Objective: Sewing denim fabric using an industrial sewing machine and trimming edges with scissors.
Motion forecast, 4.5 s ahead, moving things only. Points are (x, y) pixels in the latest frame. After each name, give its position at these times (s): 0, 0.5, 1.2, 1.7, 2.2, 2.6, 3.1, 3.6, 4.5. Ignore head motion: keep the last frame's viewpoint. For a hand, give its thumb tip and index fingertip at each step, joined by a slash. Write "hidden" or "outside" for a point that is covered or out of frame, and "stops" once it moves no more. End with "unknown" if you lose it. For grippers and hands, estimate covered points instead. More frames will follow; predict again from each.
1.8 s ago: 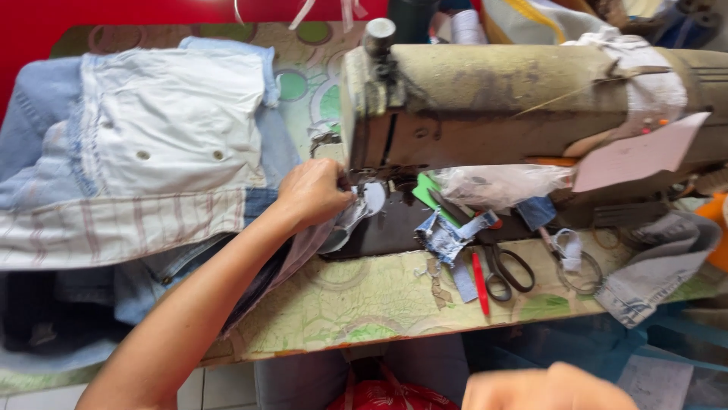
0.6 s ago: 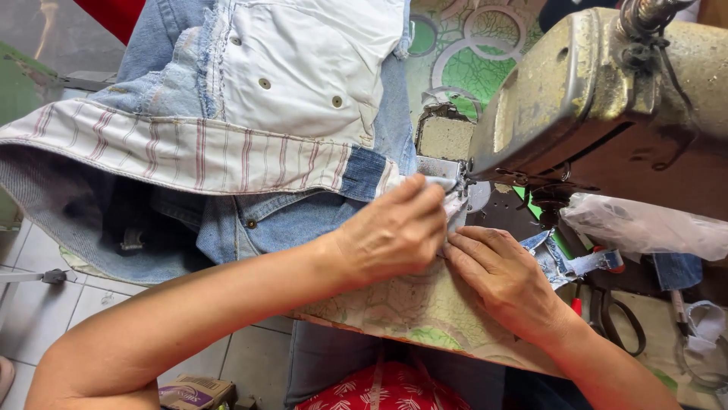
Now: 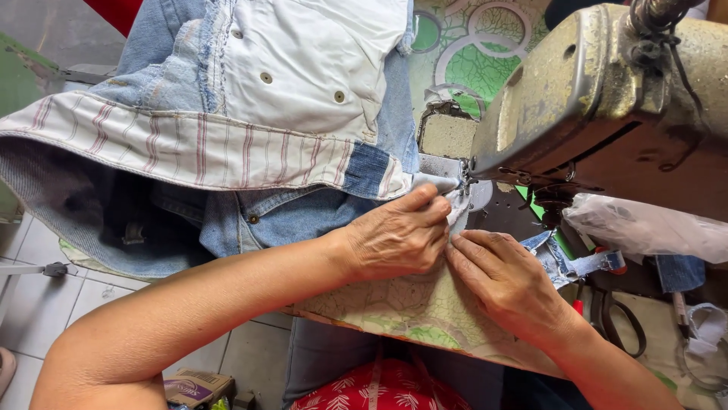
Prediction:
light blue denim shorts: (245, 142) (245, 140) (253, 147) (249, 150) (255, 151) stops
left hand: (444, 225)/(433, 227) (466, 225)/(454, 232) (453, 235)/(443, 240) (446, 230)/(446, 232) (445, 228)/(447, 227) (448, 224)/(452, 222) (454, 218)/(453, 221) (459, 211)/(450, 216) (449, 222)/(443, 221)
right hand: (462, 258)/(451, 248) (470, 258)/(468, 274) (477, 263)/(454, 255) (487, 234)/(458, 222) (485, 240)/(459, 226) (487, 234)/(462, 221) (497, 226)/(465, 207) (466, 226)/(459, 217) (476, 238)/(460, 222)

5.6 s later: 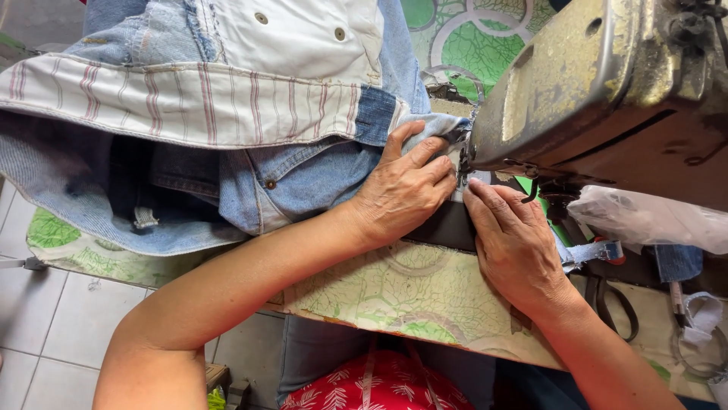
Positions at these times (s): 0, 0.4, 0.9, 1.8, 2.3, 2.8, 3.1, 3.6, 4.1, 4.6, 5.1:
light blue denim shorts: (245, 112) (243, 110) (237, 109) (215, 93) (201, 105) (219, 108) (184, 110) (143, 116) (135, 107) (144, 111) (145, 117)
large black scissors: (596, 285) (596, 285) (596, 285) (596, 285) (596, 285) (596, 285) (596, 285) (597, 291) (609, 290) (444, 367) (402, 358)
left hand: (455, 176)/(449, 174) (454, 167)/(447, 170) (437, 157)/(435, 175) (421, 163)/(416, 178) (366, 239)/(359, 245) (370, 236)/(360, 239) (363, 243)/(355, 246) (348, 254)/(340, 257) (344, 259)/(334, 264) (351, 251)/(344, 253) (348, 252)/(341, 253)
right hand: (481, 215)/(466, 194) (495, 218)/(476, 197) (548, 199)/(522, 189) (472, 290)/(457, 255) (625, 302)/(628, 277) (620, 330)/(621, 313) (603, 338)/(608, 307) (612, 320)/(612, 308) (635, 309)/(632, 309) (492, 394)/(477, 398) (427, 373)/(428, 384)

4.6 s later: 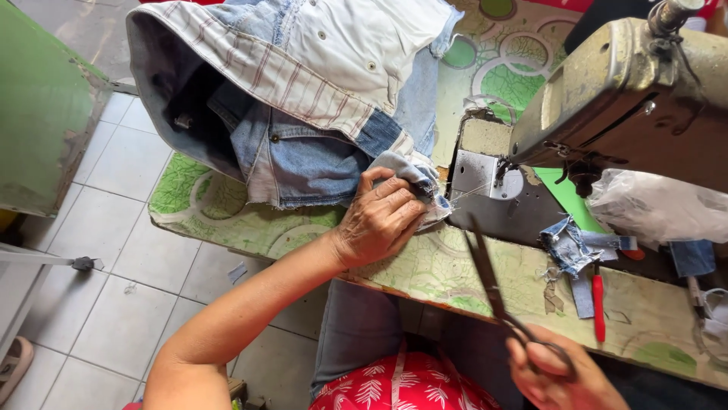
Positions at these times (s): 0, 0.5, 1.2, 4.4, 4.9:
light blue denim shorts: (298, 97) (297, 101) (293, 102) (269, 182) (266, 202)
large black scissors: (497, 305) (466, 290) (431, 285) (589, 366) (589, 366)
left hand: (426, 208)/(418, 212) (423, 209)/(417, 212) (420, 211)/(415, 212) (41, 12)/outside outside
right hand: (533, 349)/(518, 360) (477, 327)/(477, 340) (434, 319)/(432, 326) (404, 215)/(433, 157) (548, 202)/(532, 176)

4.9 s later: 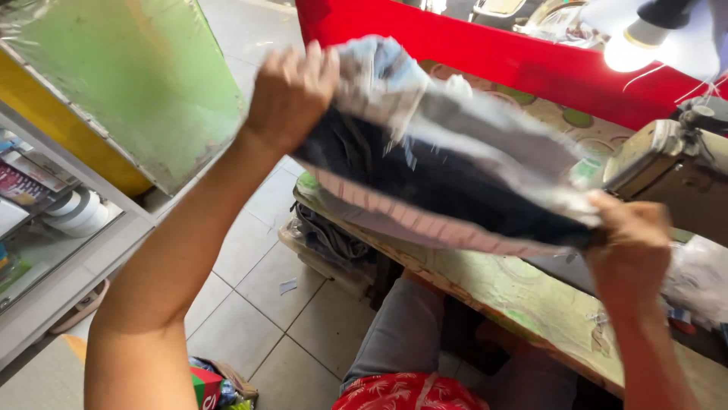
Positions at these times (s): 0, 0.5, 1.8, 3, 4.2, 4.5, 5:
light blue denim shorts: (432, 154) (431, 183) (414, 172) (416, 185) (407, 189) (408, 192) (407, 184)
left hand: (321, 50)/(326, 45) (349, 130)/(377, 101) (398, 176)/(401, 166) (377, 221)/(388, 206) (375, 205)/(379, 204) (377, 210)/(381, 201) (384, 217)/(387, 201)
right hand: (606, 214)/(596, 189) (539, 239)/(558, 198) (563, 237)/(544, 210) (603, 289)/(555, 238) (528, 243)/(531, 241) (531, 240)/(536, 233) (522, 267)/(528, 239)

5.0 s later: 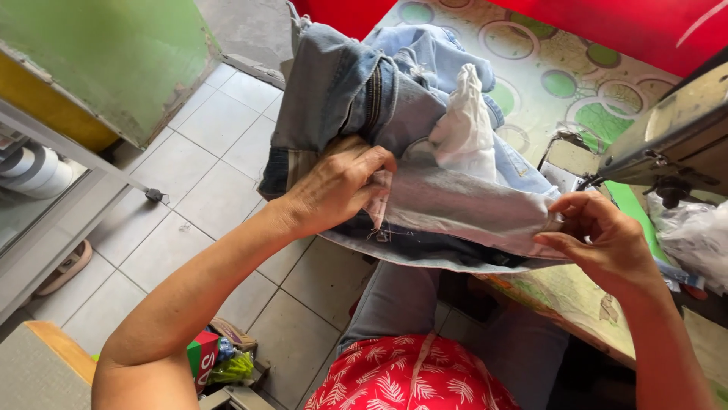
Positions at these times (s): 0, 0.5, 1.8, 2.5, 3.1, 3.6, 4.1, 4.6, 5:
light blue denim shorts: (412, 148) (414, 151) (414, 151) (416, 146) (412, 157) (418, 159) (415, 152) (420, 150) (430, 151)
left hand: (384, 191)/(388, 172) (384, 191)/(388, 190) (363, 187)/(375, 182) (359, 165)/(366, 153) (342, 170)/(348, 159) (347, 168)/(350, 171) (367, 147)/(341, 144) (361, 153)/(340, 149) (373, 171)/(358, 146)
right hand: (542, 244)/(551, 212) (539, 237)/(537, 217) (554, 233)/(552, 225) (585, 236)/(578, 212) (571, 245)/(563, 215) (593, 260)/(572, 220) (575, 239)/(567, 234) (577, 250)/(571, 251) (552, 245)/(555, 231)

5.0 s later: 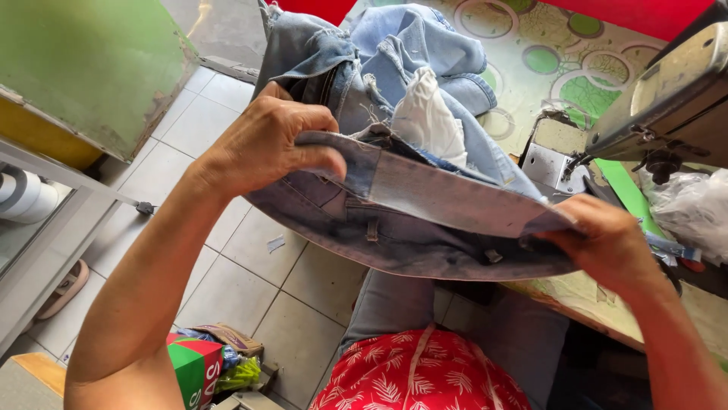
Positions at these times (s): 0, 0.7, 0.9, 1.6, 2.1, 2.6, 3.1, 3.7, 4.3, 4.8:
light blue denim shorts: (404, 148) (415, 144) (413, 143) (407, 155) (407, 154) (402, 151) (401, 149) (397, 146) (405, 151) (391, 157)
left hand: (343, 177)/(326, 151) (345, 150)/(330, 147) (327, 141)/(331, 165) (321, 195)/(336, 187) (319, 214)/(336, 188) (360, 228)/(353, 213) (362, 228)/(357, 205) (370, 205)/(368, 188) (366, 129)/(391, 138) (362, 220)/(347, 231)
right hand: (540, 234)/(541, 219) (572, 216)/(568, 200) (578, 217)/(578, 205) (584, 247)/(559, 231) (592, 258)/(548, 233) (547, 243)/(529, 218) (420, 241)/(418, 201) (428, 217)/(429, 197) (484, 220)/(488, 203) (435, 210)/(426, 201)

